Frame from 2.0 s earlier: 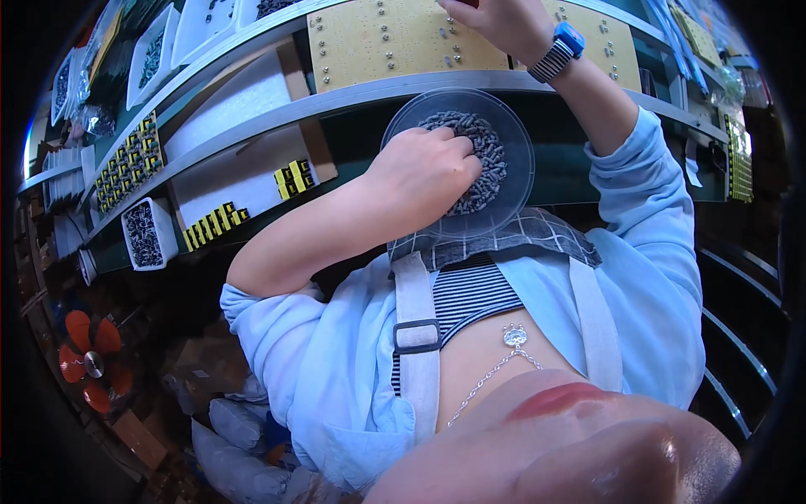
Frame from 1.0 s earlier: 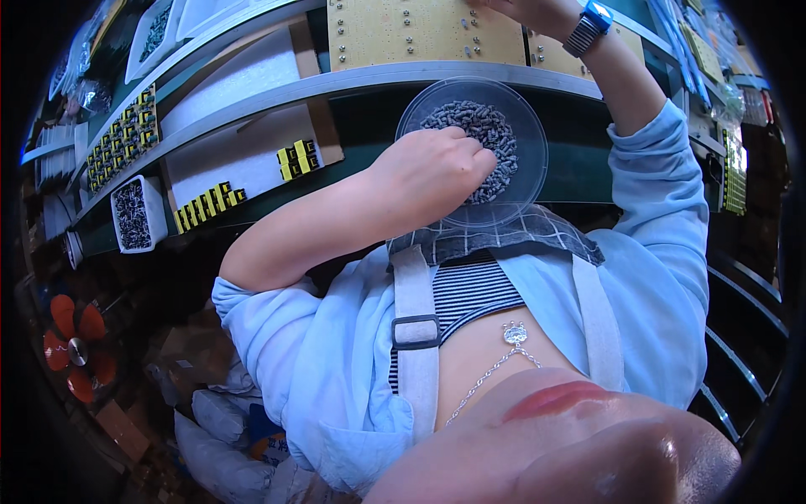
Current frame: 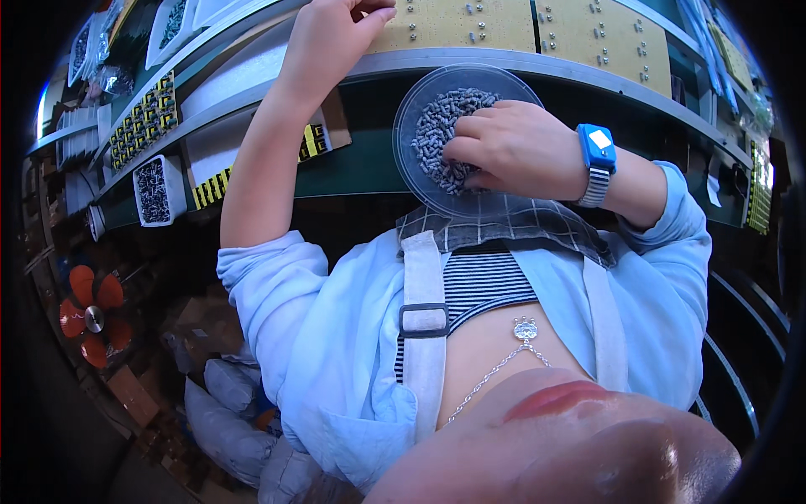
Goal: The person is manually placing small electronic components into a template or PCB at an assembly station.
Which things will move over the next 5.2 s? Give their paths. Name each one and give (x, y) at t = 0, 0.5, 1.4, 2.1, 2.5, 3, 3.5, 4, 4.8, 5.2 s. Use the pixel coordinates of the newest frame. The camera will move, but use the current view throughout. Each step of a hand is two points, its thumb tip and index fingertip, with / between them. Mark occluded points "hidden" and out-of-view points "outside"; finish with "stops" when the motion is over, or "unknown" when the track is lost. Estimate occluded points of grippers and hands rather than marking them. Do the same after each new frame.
left hand: (390, 15)/(388, 5) (390, 13)/(387, 6) (456, 126)/(474, 106) (502, 166)/(509, 157) (501, 157)/(514, 151) (498, 167)/(508, 160) (498, 167)/(504, 159) (490, 156)/(498, 145) (338, 49)/(330, 41) (347, 50)/(347, 40)
right hand: (478, 168)/(465, 153) (464, 164)/(453, 152) (442, 6)/(437, 1) outside outside outside outside (572, 403)/(575, 279) (486, 161)/(480, 146) (481, 152)/(463, 143)

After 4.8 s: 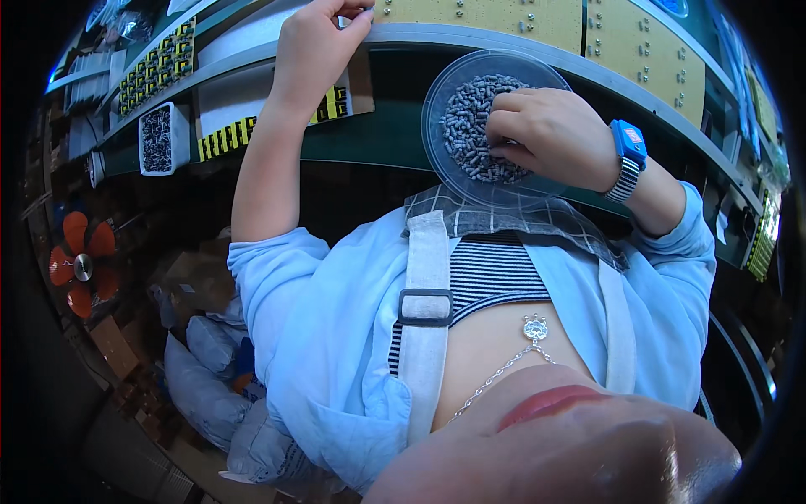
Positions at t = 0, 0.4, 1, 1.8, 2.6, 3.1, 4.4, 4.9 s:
left hand: (371, 13)/(364, 4) (382, 15)/(384, 5) (372, 18)/(372, 9) (504, 150)/(516, 144) (517, 160)/(530, 153) (510, 153)/(526, 146) outside outside
right hand: (505, 150)/(501, 134) (502, 140)/(486, 127) (509, 127)/(481, 118) (474, 6)/(486, 2) (480, 16)/(477, 10) (493, 20)/(483, 3) (507, 156)/(485, 146) (520, 105)/(490, 79)

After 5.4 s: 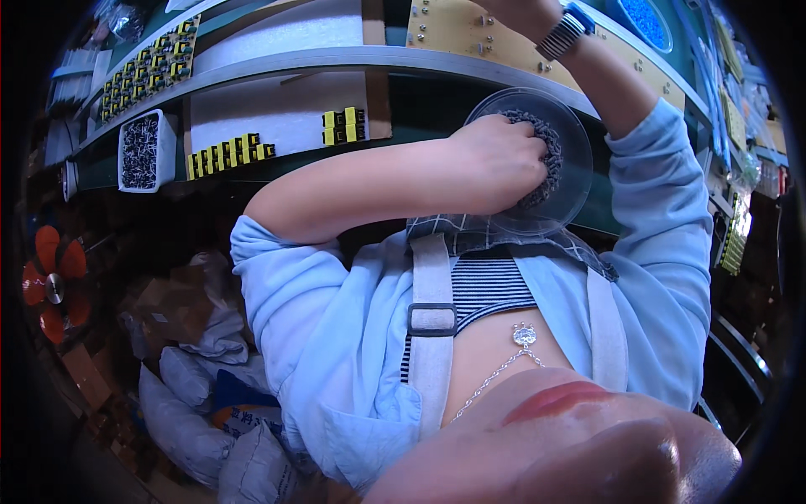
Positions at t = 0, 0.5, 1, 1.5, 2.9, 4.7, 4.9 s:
left hand: (515, 185)/(528, 172) (535, 185)/(538, 179) (536, 187)/(541, 178) (532, 187)/(538, 175) (441, 166)/(447, 154) (546, 191)/(571, 150) (550, 202)/(569, 151)
right hand: outside outside outside outside (688, 21)/(682, 20) (756, 290)/(760, 248) (639, 201)/(609, 157)

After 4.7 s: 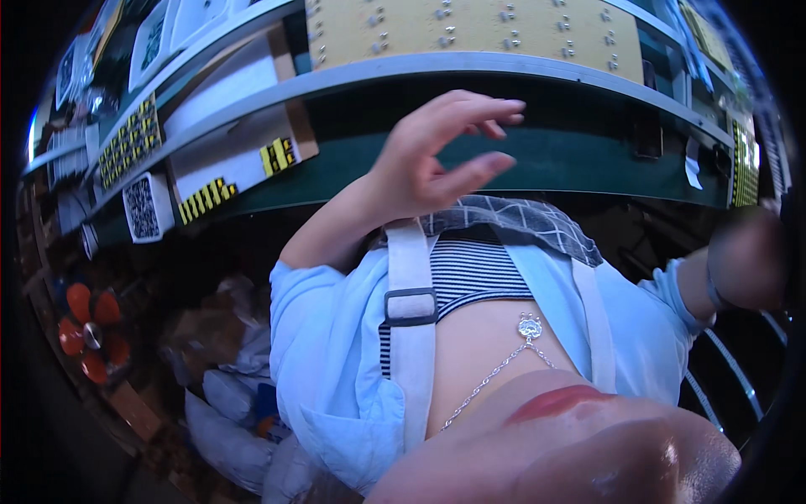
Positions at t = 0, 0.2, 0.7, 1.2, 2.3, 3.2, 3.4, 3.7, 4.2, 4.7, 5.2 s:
long translucent IC tube: hidden (331, 161) (294, 299) (297, 189) (278, 167) (273, 187) (275, 249) (271, 184) (275, 177) (277, 235) (250, 205)
small black IC chip: hidden hidden (418, 131) (388, 80) (373, 55) stops
small black IC chip: hidden hidden hidden hidden (418, 86) (370, 26) stops
left hand: (500, 163)/(515, 110) (489, 177)/(493, 112) (399, 168)/(400, 146) (362, 131)/(360, 95) (360, 128)/(361, 90) (363, 108)/(353, 76) (376, 109)/(363, 73) (351, 96)/(345, 63) (362, 93)/(356, 62) (395, 96)/(387, 61) (403, 86)/(393, 48)

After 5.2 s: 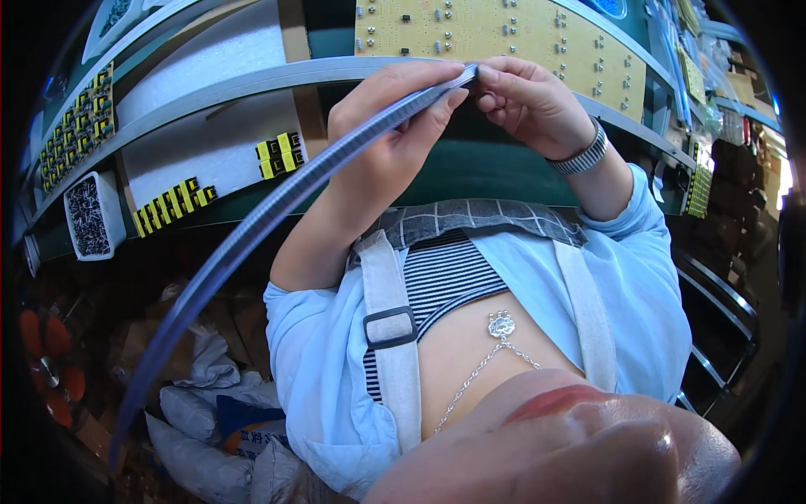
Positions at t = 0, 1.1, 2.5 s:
long translucent IC tube: (258, 224) (306, 173) (318, 244)
small black IC chip: (477, 72) hidden (449, 38)
left hand: (459, 99)/(460, 57) (456, 101)/(453, 66) (484, 129)/(487, 92)
right hand: (491, 63)/(465, 66) (500, 19)/(498, 10) (504, 97)/(487, 88)

